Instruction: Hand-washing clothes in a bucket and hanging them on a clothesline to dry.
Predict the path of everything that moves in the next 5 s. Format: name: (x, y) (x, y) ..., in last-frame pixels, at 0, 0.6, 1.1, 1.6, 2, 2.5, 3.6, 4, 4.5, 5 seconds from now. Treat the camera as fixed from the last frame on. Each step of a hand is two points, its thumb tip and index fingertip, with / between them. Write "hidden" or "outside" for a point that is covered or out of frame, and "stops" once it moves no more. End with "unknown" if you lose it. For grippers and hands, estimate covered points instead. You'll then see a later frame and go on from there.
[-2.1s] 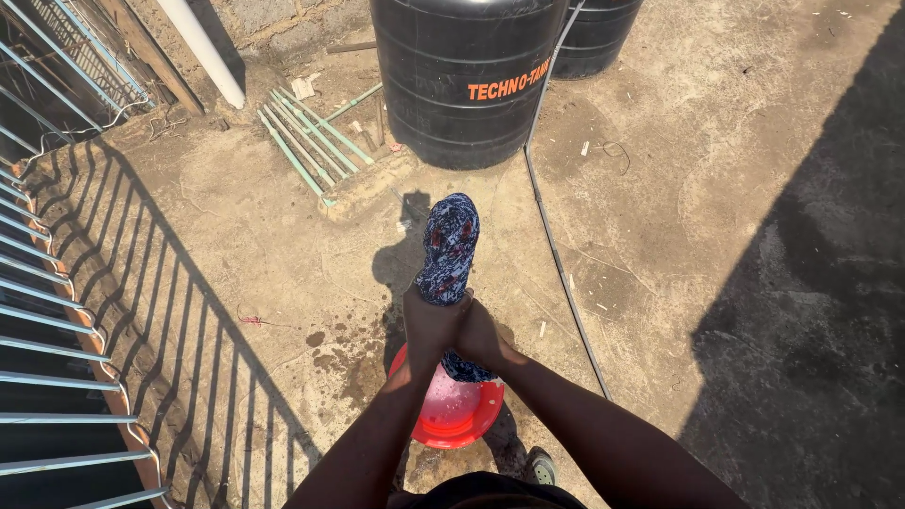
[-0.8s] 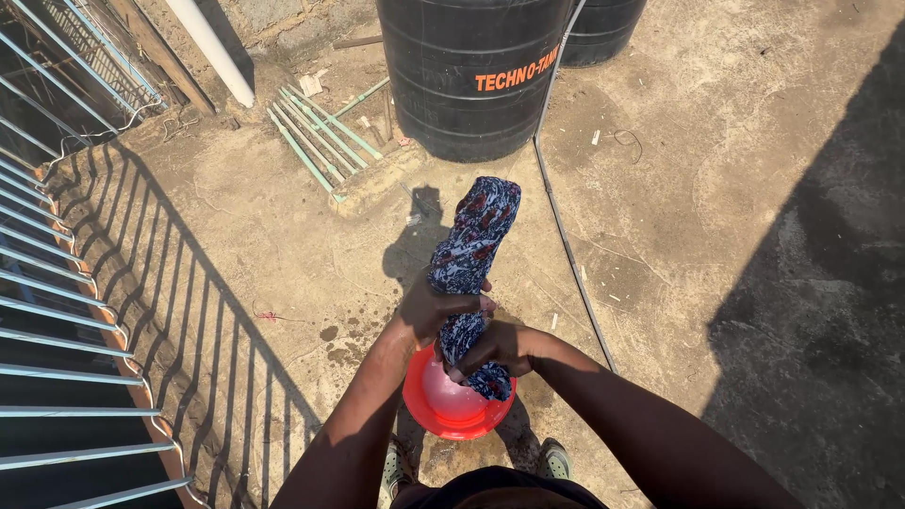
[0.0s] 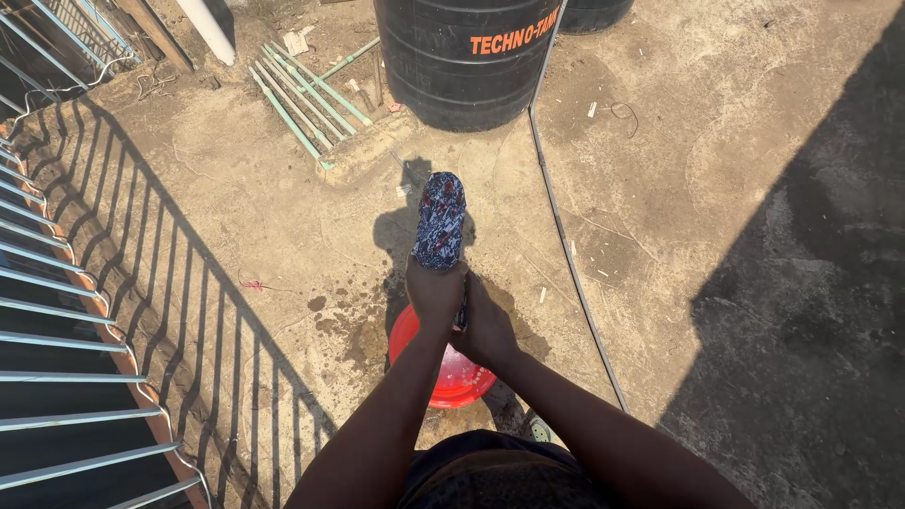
navy and white patterned garment: (443, 254) (455, 266) (440, 251) (443, 260) (463, 269) (451, 272) (480, 301) (474, 299) (484, 331) (473, 361)
left hand: (463, 260)/(433, 248) (440, 276)/(505, 221) (487, 279)/(476, 265) (482, 279)/(476, 277) (456, 270)/(476, 201) (476, 271)/(468, 248) (504, 278)/(475, 242) (493, 275)/(450, 261) (490, 287)/(495, 262) (472, 304)/(461, 299)
right hand: (443, 328)/(465, 270) (496, 323)/(452, 319) (451, 315)/(458, 306) (464, 317)/(469, 314) (488, 367)/(464, 361) (452, 347)/(458, 336) (455, 320)/(462, 293) (458, 339)/(466, 295) (477, 374)/(449, 328) (447, 373)/(455, 327)

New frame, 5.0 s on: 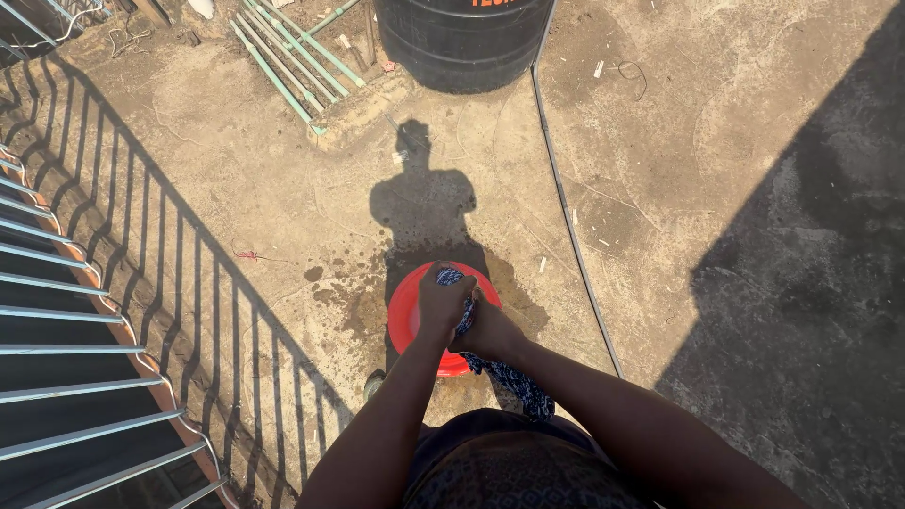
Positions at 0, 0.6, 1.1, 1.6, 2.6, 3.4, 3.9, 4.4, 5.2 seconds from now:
navy and white patterned garment: (474, 336) (406, 261) (269, 201) (217, 95) outside outside outside outside outside
left hand: (473, 279)/(462, 274) (358, 297)/(377, 299) (199, 213)/(248, 210) (190, 87)/(216, 90) outside outside outside outside outside
right hand: (448, 349)/(456, 302) (379, 250)/(393, 238) (253, 166)/(255, 175) (200, 101)/(198, 69) outside outside outside outside outside

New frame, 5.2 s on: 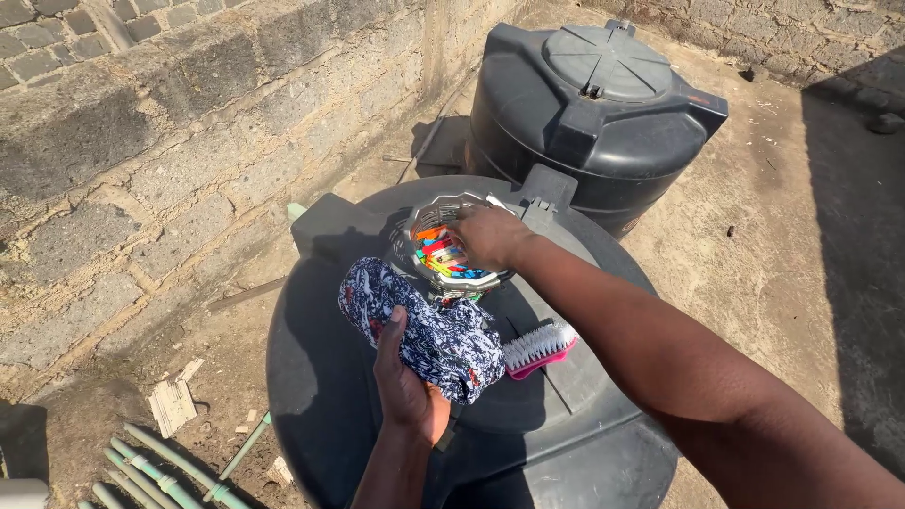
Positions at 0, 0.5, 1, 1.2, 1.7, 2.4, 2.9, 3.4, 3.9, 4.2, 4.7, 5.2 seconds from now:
navy and white patterned garment: (424, 331) (427, 338) (412, 346) (441, 356) (677, 507) outside outside hidden hidden hidden hidden hidden
red and blue clothespins: hidden hidden (479, 221) (523, 295) outside outside outside hidden hidden hidden hidden hidden
left hand: (397, 310)/(420, 285) (401, 317)/(425, 294) (381, 327)/(404, 306) (413, 337)/(446, 319) outside/(727, 458) outside unknown
right hand: (456, 251)/(455, 237) (442, 248)/(437, 225) (478, 208)/(465, 214) (517, 279)/(503, 288) outside/(694, 482) outside outside unknown

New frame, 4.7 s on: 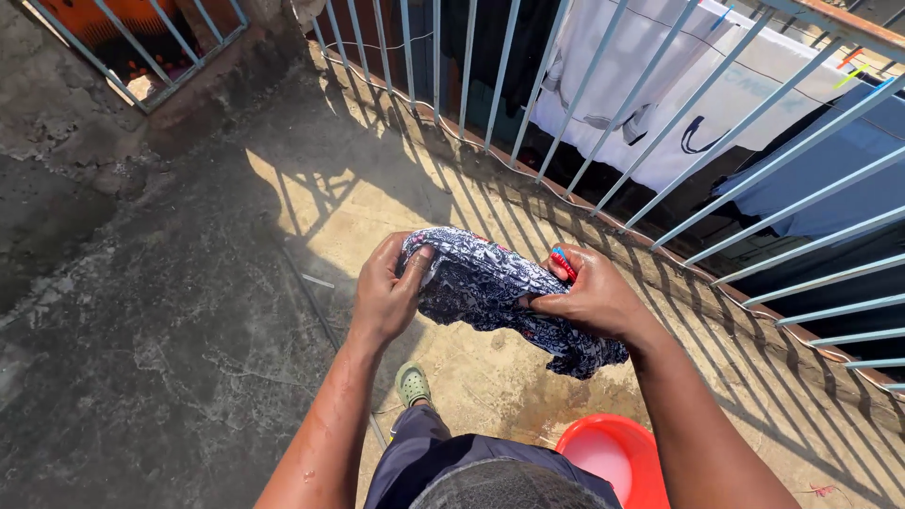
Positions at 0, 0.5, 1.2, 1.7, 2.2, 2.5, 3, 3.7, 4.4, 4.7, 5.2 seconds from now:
navy and white patterned garment: (498, 290) (497, 148) (457, 50) (447, 78) outside outside outside outside outside outside outside
red and blue clothespins: (563, 264) (580, 128) (486, 17) outside outside outside outside outside outside outside outside
left hand: (427, 248)/(430, 237) (429, 162)/(431, 135) (423, 9)/(427, 22) (416, 99)/(413, 103) outside outside outside outside outside outside outside
right hand: (527, 305)/(546, 279) (535, 161)/(573, 143) (470, 44)/(469, 31) (455, 15)/outside outside outside outside outside outside outside outside

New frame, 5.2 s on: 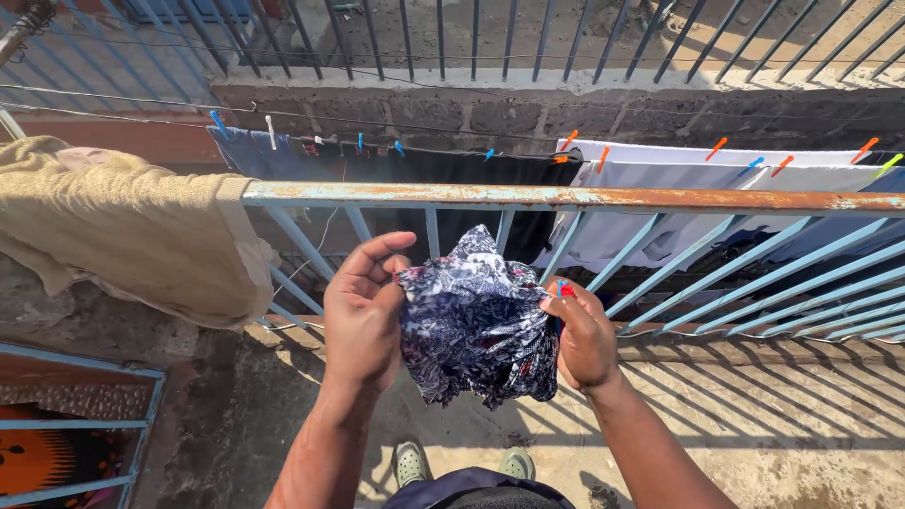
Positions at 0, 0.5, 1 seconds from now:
navy and white patterned garment: (477, 322) (482, 334) (499, 309)
red and blue clothespins: (566, 293) (569, 276) (587, 278)
left hand: (405, 290)/(407, 235) (429, 306)/(443, 300) (472, 251)/(481, 237)
right hand: (553, 300)/(543, 308) (563, 281)/(543, 286) (543, 279)/(541, 282)

